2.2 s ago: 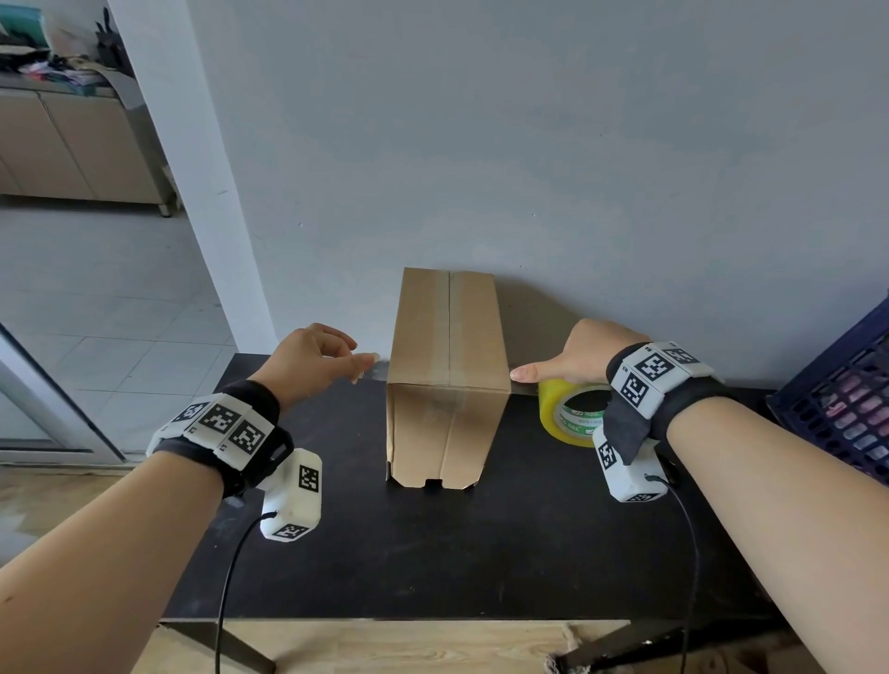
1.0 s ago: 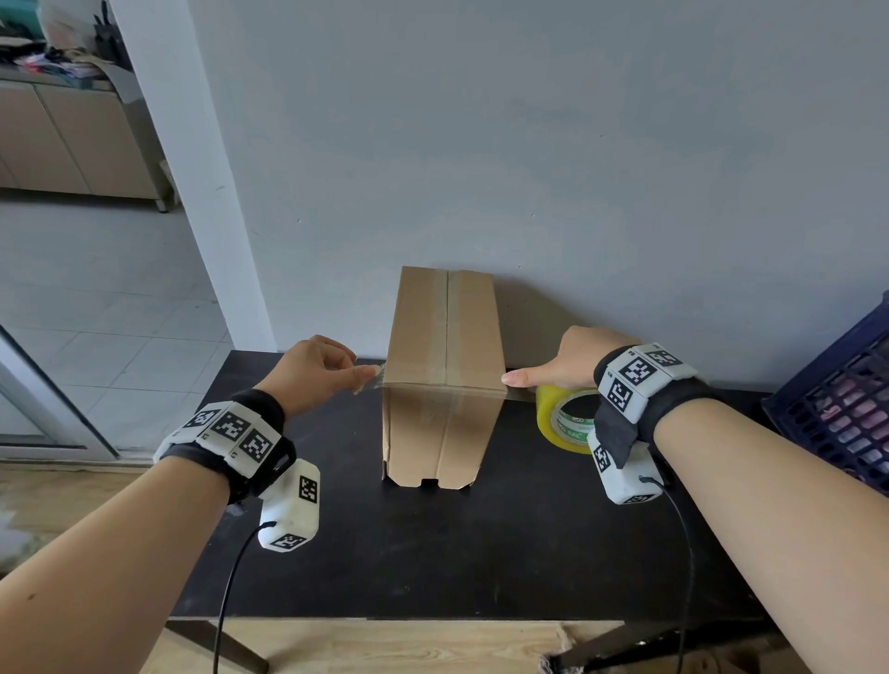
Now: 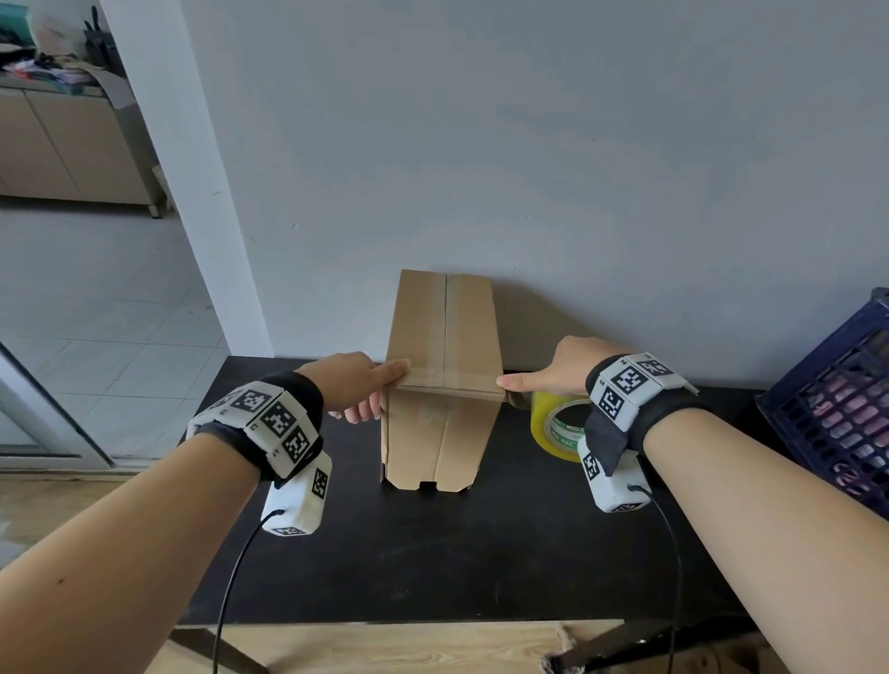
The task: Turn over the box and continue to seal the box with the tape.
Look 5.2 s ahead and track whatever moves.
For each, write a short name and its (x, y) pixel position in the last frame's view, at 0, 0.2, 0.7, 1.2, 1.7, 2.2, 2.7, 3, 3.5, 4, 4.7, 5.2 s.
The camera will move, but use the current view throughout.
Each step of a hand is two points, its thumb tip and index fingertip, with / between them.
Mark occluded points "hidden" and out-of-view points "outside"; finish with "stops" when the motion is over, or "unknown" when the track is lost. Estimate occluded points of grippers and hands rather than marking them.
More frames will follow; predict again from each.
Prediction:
yellow tape roll: (568, 424) (567, 428) (545, 430) (547, 438) (542, 462) (522, 458) (530, 456) (527, 456) (576, 426) (597, 378) (602, 359) (589, 347)
left hand: (408, 362)/(376, 415) (420, 335)/(405, 311) (483, 369)/(488, 332) (480, 373)/(488, 338) (536, 374)/(507, 317) (511, 399)/(528, 336) (501, 399)/(522, 336) (501, 396)/(524, 336) (541, 345)/(527, 340) (547, 341)/(529, 335) (590, 356)/(569, 354) (576, 349)/(556, 345)
right hand: (494, 383)/(563, 389) (492, 383)/(562, 394) (543, 363)/(550, 406) (555, 382)/(563, 406) (539, 409)/(547, 426) (530, 408)/(534, 430) (518, 402)/(530, 440) (549, 488)/(551, 449) (599, 426)/(590, 389) (608, 369)/(598, 332) (620, 341)/(591, 303) (655, 431)/(646, 439)

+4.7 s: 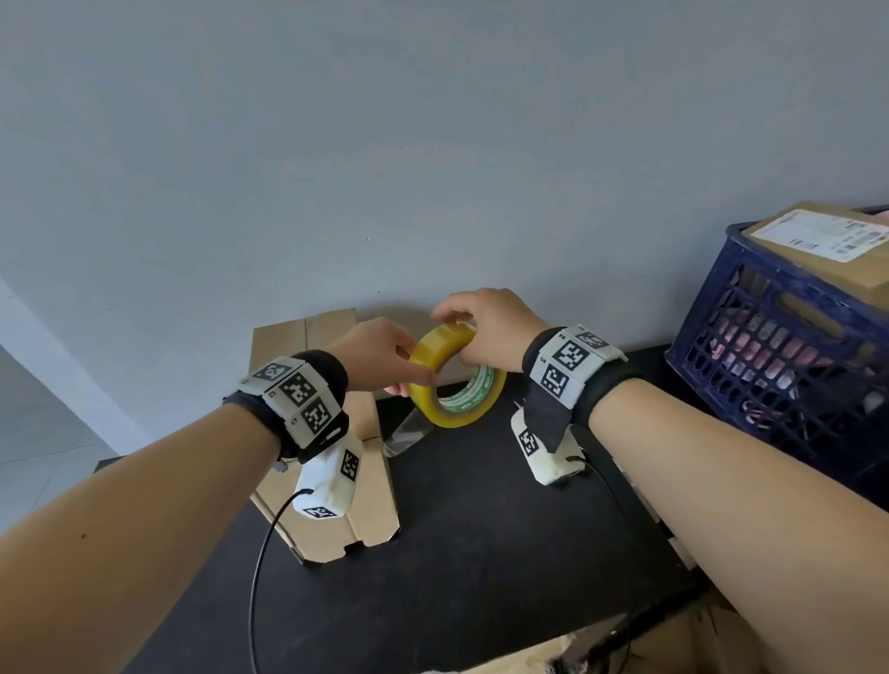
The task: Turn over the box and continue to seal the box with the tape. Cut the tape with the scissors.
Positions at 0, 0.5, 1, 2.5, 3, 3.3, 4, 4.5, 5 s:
yellow tape roll: (456, 375) (443, 366) (442, 366) (443, 361) (443, 359) (443, 362) (443, 360) (457, 362) (516, 417)
black-handled scissors: (517, 443) (517, 443) (544, 423) (460, 492) (407, 483) (409, 476) (451, 472) (540, 444) (576, 432)
left hand: (438, 377)/(422, 378) (427, 371)/(413, 370) (426, 370)/(413, 370) (419, 367)/(406, 374) (418, 367)/(406, 374) (417, 367)/(405, 373) (416, 367)/(406, 373) (438, 365)/(426, 366) (508, 406)/(497, 408)
right hand: (467, 352)/(433, 318) (554, 424)/(549, 433) (559, 456)/(568, 451) (478, 480)/(525, 517) (427, 474)/(482, 511) (429, 469)/(480, 502) (450, 477)/(503, 502) (525, 446)/(569, 477) (569, 441)/(595, 461)

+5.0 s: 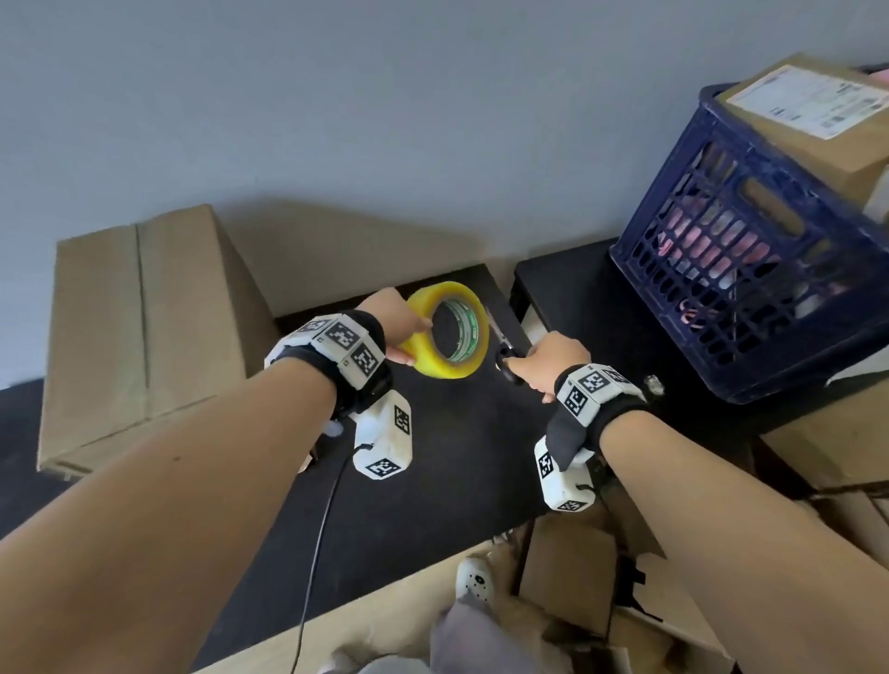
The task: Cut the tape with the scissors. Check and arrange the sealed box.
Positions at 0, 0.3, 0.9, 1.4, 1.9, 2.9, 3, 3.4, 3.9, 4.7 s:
brown cardboard box: (156, 347) (156, 347) (156, 347) (156, 347) (156, 347) (188, 383) (190, 387) (190, 383) (193, 383) (190, 393)
yellow tape roll: (446, 331) (442, 355) (435, 363) (422, 362) stops
black-handled scissors: (507, 349) (495, 364) (486, 378) stops
left hand: (431, 324)/(419, 326) (425, 342)/(420, 354) (410, 336)/(413, 345) (287, 257)/(283, 227) (91, 382)/(96, 331) (109, 476)/(98, 342) (73, 506)/(97, 351) (76, 473)/(98, 346) (84, 502)/(100, 363) (62, 439)/(71, 324)
right hand: (500, 357)/(526, 375) (488, 379)/(516, 384) (495, 355)/(498, 368) (378, 325)/(371, 340) (216, 359)/(236, 324) (228, 423)/(201, 349) (264, 419)/(208, 353) (227, 425)/(195, 351) (232, 436)/(205, 357) (218, 337)/(221, 343)

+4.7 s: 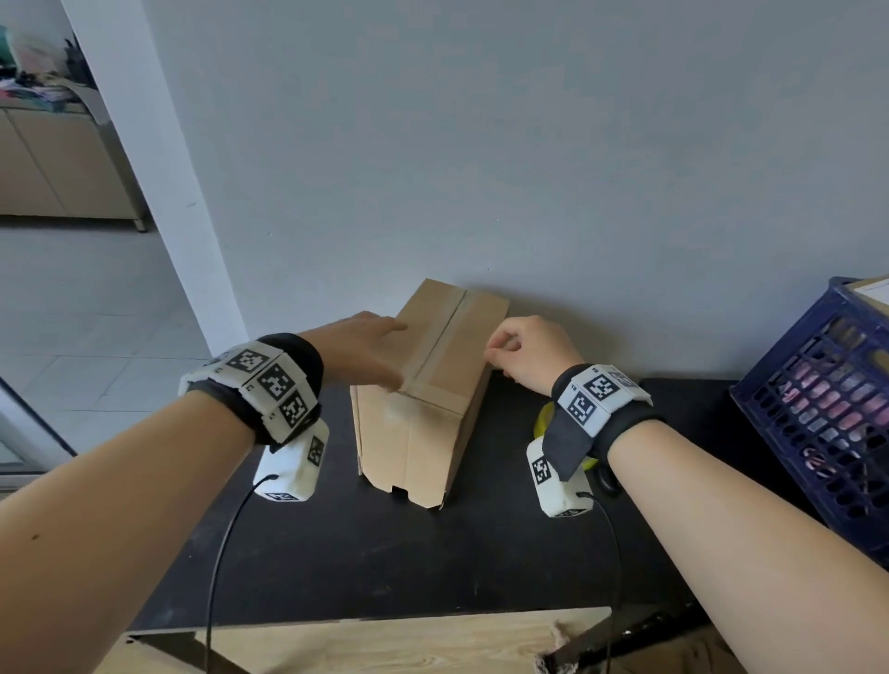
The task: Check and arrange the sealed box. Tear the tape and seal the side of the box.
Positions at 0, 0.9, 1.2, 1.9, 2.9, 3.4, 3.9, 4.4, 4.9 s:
brown cardboard box: (428, 389) (398, 366) (389, 364) (374, 362) (394, 368) stops
yellow tape roll: (556, 428) (556, 428) (556, 428) (556, 428) (556, 428) (565, 436) (580, 352) (579, 304) (576, 300)
left hand: (396, 383)/(405, 321) (366, 352)/(411, 315) (368, 367)/(386, 310) (306, 335)/(303, 324) (567, 363)/(566, 357) (556, 422)/(536, 413) (557, 369)/(558, 361) (558, 324)/(551, 334) (548, 268)/(565, 253)
right hand: (486, 351)/(486, 355) (474, 316)/(463, 290) (448, 306)/(431, 285) (442, 321)/(444, 335) (632, 410)/(624, 421) (622, 438)/(615, 445) (614, 350)/(600, 359) (607, 320)/(600, 305) (610, 291)/(587, 285)

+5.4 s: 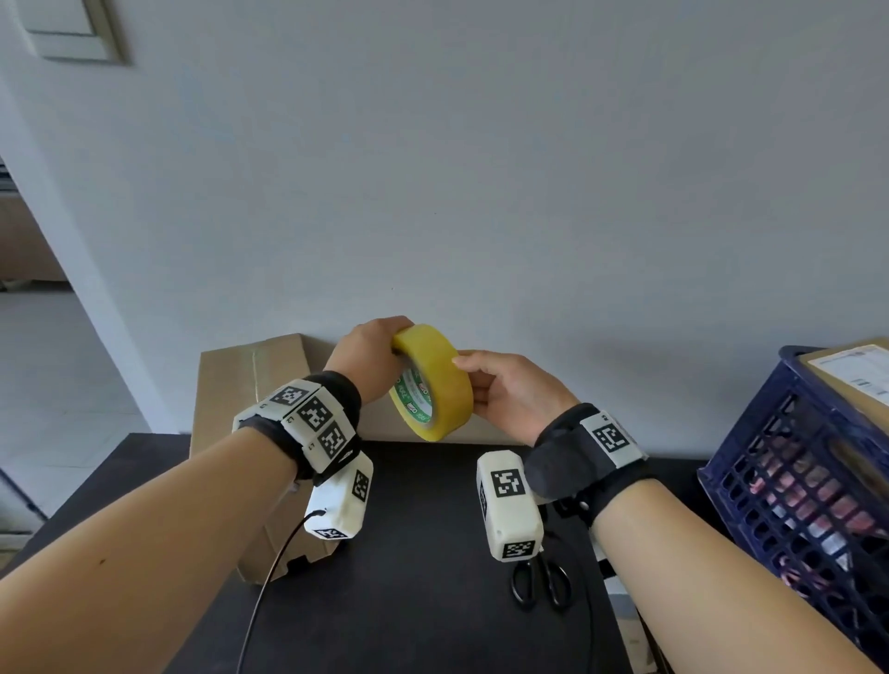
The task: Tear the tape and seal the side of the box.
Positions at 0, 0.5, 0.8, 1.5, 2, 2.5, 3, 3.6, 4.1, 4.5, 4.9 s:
yellow tape roll: (429, 382) (418, 379) (410, 386) (382, 402) (364, 394) (372, 406) (362, 396) (368, 391) (335, 387) (319, 369) (291, 374)
left hand: (400, 349)/(420, 335) (389, 343)/(403, 335) (391, 351)/(391, 348) (372, 363)/(355, 356) (357, 371)/(337, 370) (370, 373)/(351, 369) (359, 375)/(346, 376) (365, 399)/(354, 402) (329, 392)/(309, 394) (280, 303)/(279, 307) (276, 300)/(267, 302)
right hand: (453, 361)/(439, 362) (438, 353)/(426, 359) (435, 363)/(418, 353) (459, 373)/(453, 388) (440, 360)/(431, 364) (438, 365)/(428, 376) (411, 375)/(420, 379) (402, 321)/(416, 323) (353, 289)/(365, 292) (303, 289)/(313, 289) (286, 294)/(297, 293)

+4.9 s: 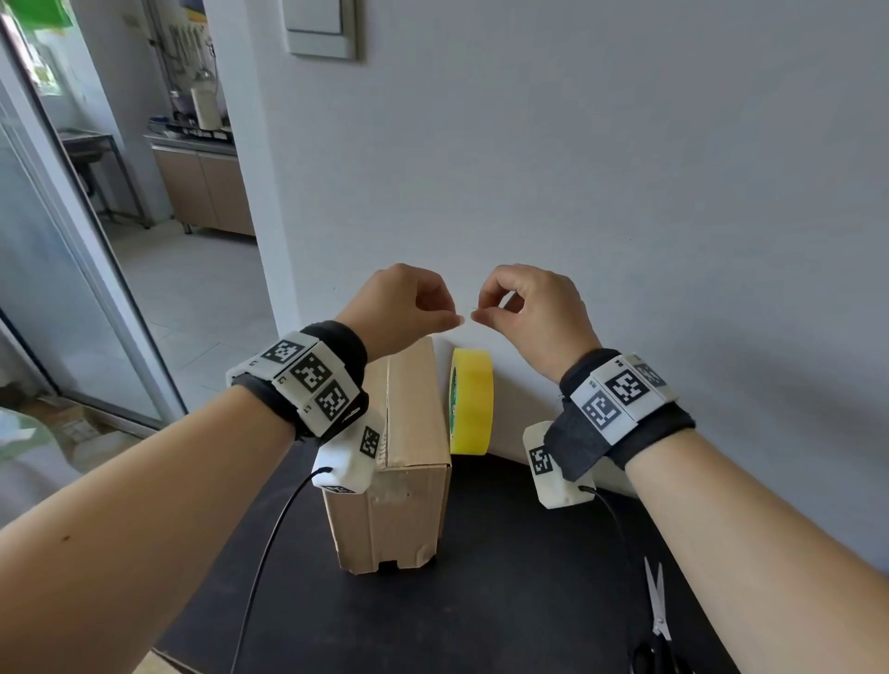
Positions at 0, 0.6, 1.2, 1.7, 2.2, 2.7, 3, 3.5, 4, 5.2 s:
yellow tape roll: (471, 402) (505, 429) (525, 365) (465, 360) (465, 369) (486, 414) (547, 437) (551, 453) (538, 449) (533, 470)
left hand: (460, 316)/(452, 317) (525, 333)/(512, 341) (448, 313)/(431, 325) (363, 349)/(348, 345) (359, 365)/(350, 370) (335, 398)/(328, 407) (286, 422)/(278, 431) (305, 412)/(289, 428) (307, 427)/(288, 446) (303, 437)/(287, 452)
right hand: (471, 311)/(484, 314) (559, 350)/(561, 354) (530, 377)/(534, 346) (463, 366)/(463, 344) (463, 379)/(452, 344) (445, 354)/(496, 391) (492, 394)/(548, 412) (483, 389)/(527, 418) (496, 425)/(494, 429) (464, 442)/(500, 435)

